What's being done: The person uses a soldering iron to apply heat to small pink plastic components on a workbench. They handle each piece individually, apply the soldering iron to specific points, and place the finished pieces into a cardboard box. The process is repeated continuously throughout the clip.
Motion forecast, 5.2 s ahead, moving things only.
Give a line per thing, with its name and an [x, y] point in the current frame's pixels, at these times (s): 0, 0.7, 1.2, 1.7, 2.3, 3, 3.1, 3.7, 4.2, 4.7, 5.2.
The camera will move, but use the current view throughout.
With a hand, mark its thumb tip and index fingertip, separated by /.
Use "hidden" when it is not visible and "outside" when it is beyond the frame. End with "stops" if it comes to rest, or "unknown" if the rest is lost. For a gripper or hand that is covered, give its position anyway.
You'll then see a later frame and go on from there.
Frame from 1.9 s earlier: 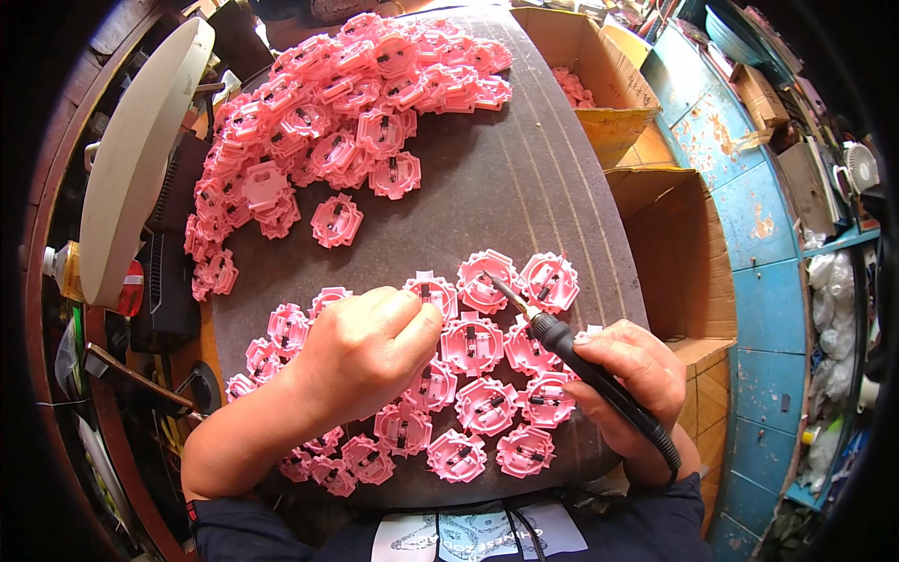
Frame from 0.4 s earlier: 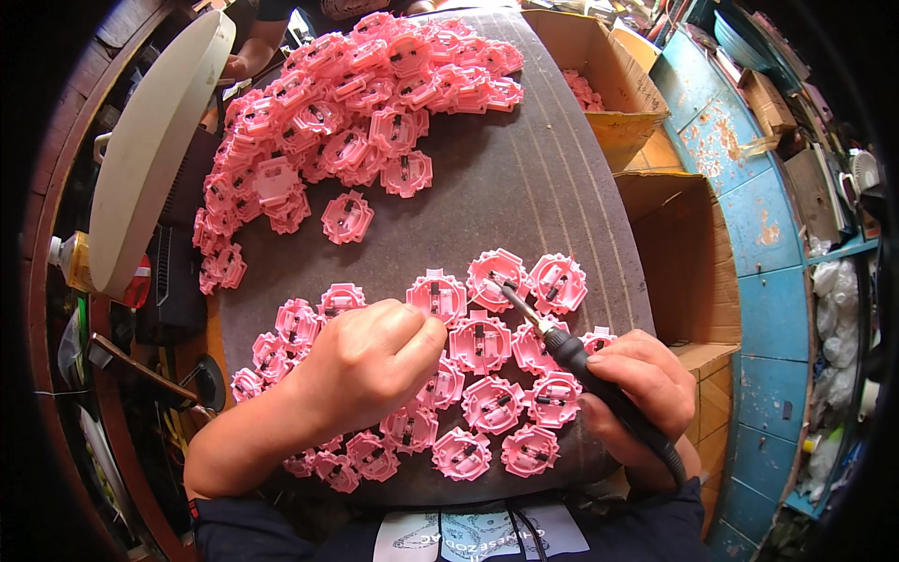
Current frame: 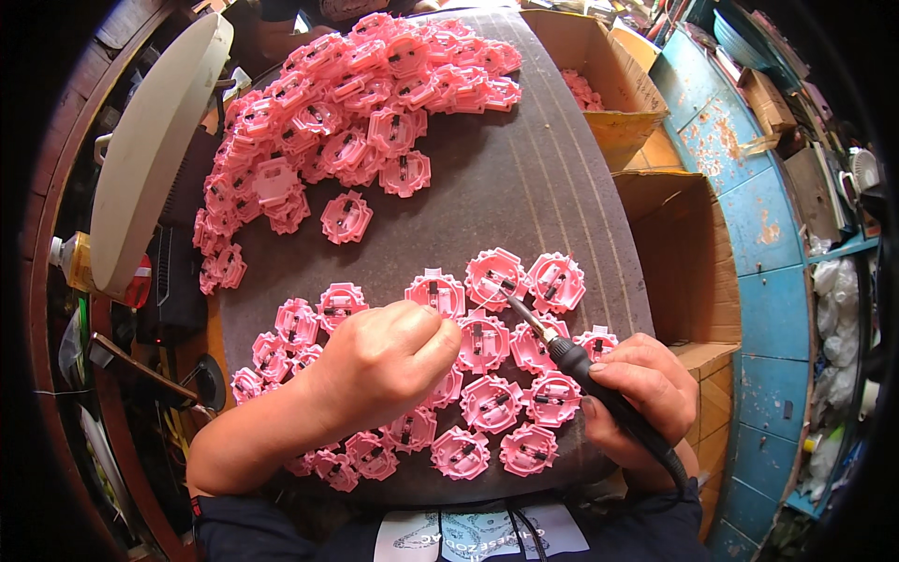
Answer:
black soldering iron: [586, 371] [586, 371] [585, 370] [587, 368] [537, 366] [546, 363] [549, 370] [541, 385] [538, 381] [527, 382] [525, 380]
thin solder wire: [472, 311] [479, 306] [480, 303] hidden hidden [428, 307] [428, 313] [434, 325] [425, 321] stops
left hand: [439, 352]/[446, 337] [439, 345]/[448, 333] [442, 344]/[453, 328] [401, 349]/[404, 338] [396, 351]/[404, 331] [398, 350]/[402, 331] [399, 354]/[402, 337] [402, 362]/[407, 349] [392, 364]/[398, 345] [393, 361]/[399, 343] [398, 353]/[401, 339]
right hand: [581, 391]/[594, 367] [579, 387]/[594, 365] [580, 391]/[595, 364] [579, 409]/[597, 367] [547, 402]/[542, 358] [552, 402]/[549, 358] [558, 406]/[555, 364] [553, 407]/[544, 378] [550, 412]/[543, 378] [535, 414]/[527, 376] [535, 413]/[529, 376]

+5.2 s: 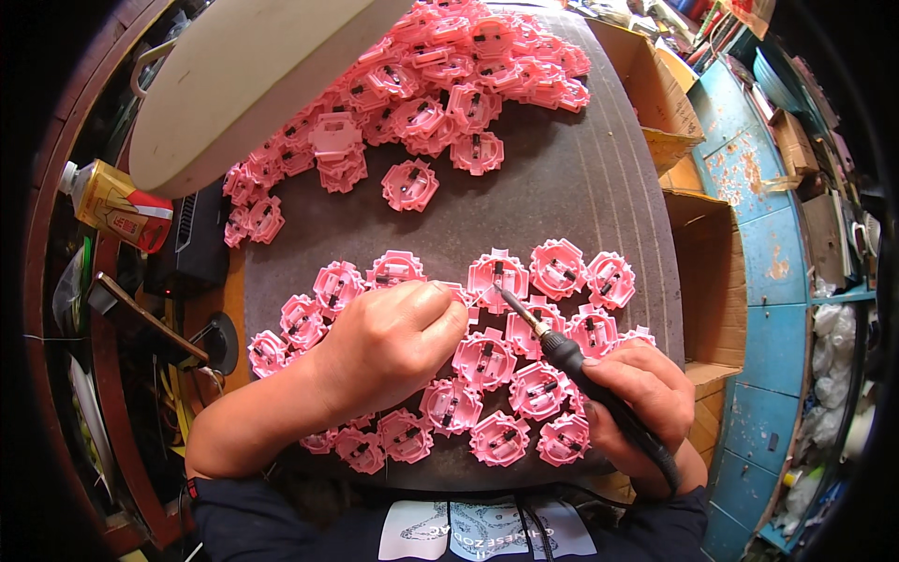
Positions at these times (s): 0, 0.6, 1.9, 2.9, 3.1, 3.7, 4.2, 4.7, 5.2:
black soldering iron: [580, 368] [578, 369] [625, 403] [628, 403] [624, 414] [622, 419] [615, 418] [608, 413] [608, 413]
thin solder wire: [479, 298] [479, 299] [528, 338] [528, 337] [529, 349] [527, 350] [515, 345] stops
left hand: [444, 331]/[454, 317] [443, 331]/[453, 317] [483, 371]/[503, 353] [482, 369]/[500, 350] [483, 380]/[506, 359] [484, 381]/[506, 361] [471, 376]/[490, 360] [476, 372]/[493, 355] [482, 370]/[494, 355]
right hand: [582, 402]/[589, 363] [582, 402]/[586, 365] [626, 430]/[639, 403] [627, 431]/[641, 404] [625, 438]/[638, 412] [621, 440]/[634, 417] [614, 440]/[628, 416] [610, 434]/[617, 414] [609, 434]/[617, 414]

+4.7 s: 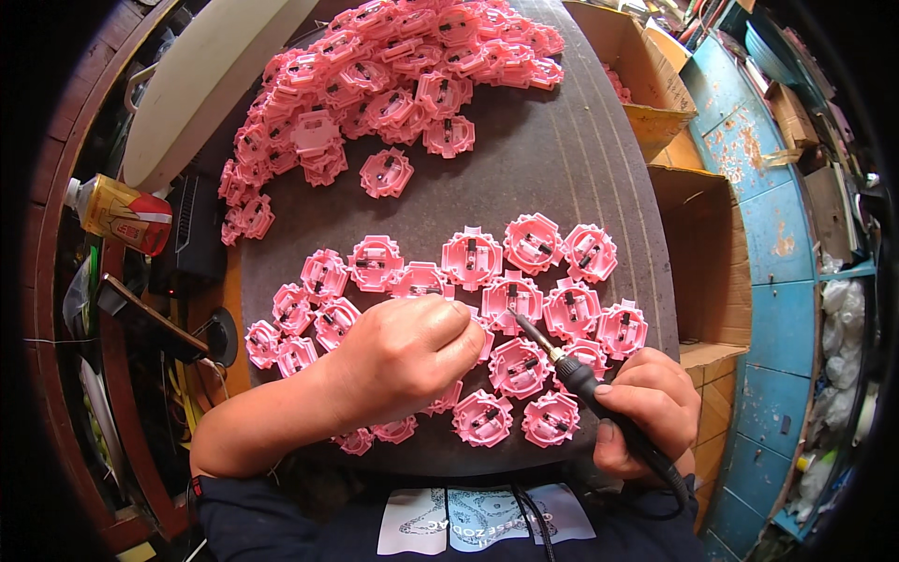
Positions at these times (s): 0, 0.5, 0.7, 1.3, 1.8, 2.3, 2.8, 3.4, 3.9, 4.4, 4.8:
black soldering iron: [591, 391] [591, 391] [594, 389] [635, 387] [587, 385] [590, 387] [652, 394] [651, 388] [648, 385] [647, 385] [653, 399]
thin solder wire: [494, 320] [497, 319] [498, 318] [508, 327] [466, 326] [479, 328] [530, 338] [569, 322] [570, 316] [570, 311] [570, 327]
left hand: [458, 352]/[472, 333] [463, 349]/[473, 333] [462, 347]/[472, 330] [461, 361]/[476, 345] [437, 354]/[449, 339] [441, 366]/[453, 348] [482, 379]/[498, 361] [526, 358]/[541, 341] [526, 352]/[543, 338] [525, 346]/[542, 330] [529, 357]/[538, 347]
right hand: [595, 413]/[599, 390] [595, 413]/[599, 390] [596, 417]/[605, 388] [627, 422]/[645, 394] [586, 413]/[600, 386] [591, 412]/[603, 388] [645, 433]/[675, 394] [645, 415]/[668, 388] [644, 410]/[665, 386] [643, 410]/[663, 385] [653, 422]/[671, 398]

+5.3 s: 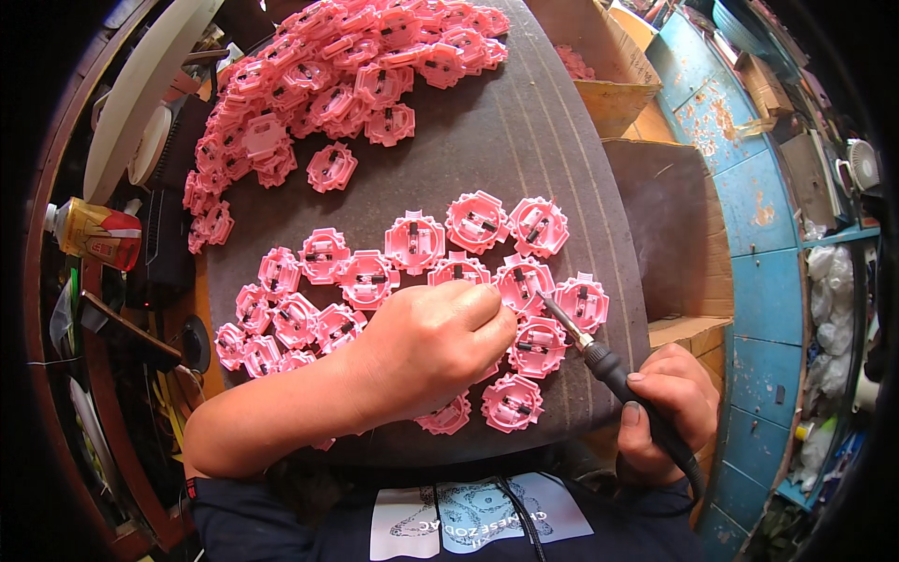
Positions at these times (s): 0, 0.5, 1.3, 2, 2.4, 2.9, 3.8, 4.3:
black soldering iron: [614, 377] [619, 377] [602, 378] [648, 394] [657, 392] [646, 415] [625, 426] [621, 424]
thin solder wire: [527, 306] [516, 305] [513, 305] [534, 325] [582, 317] [556, 334] [533, 351] [532, 346]
left hand: [491, 342]/[499, 328] [477, 339]/[486, 330] [478, 338]/[488, 324] [491, 357]/[512, 340] [539, 355]/[554, 336] [507, 362]/[521, 352] [487, 385]/[504, 365] [488, 378]/[506, 362]
right hand: [617, 403]/[635, 378] [621, 404]/[638, 380] [602, 403]/[619, 377] [644, 422]/[666, 396] [653, 418]/[676, 394] [641, 442]/[663, 418] [620, 450]/[639, 427] [616, 447]/[636, 424]

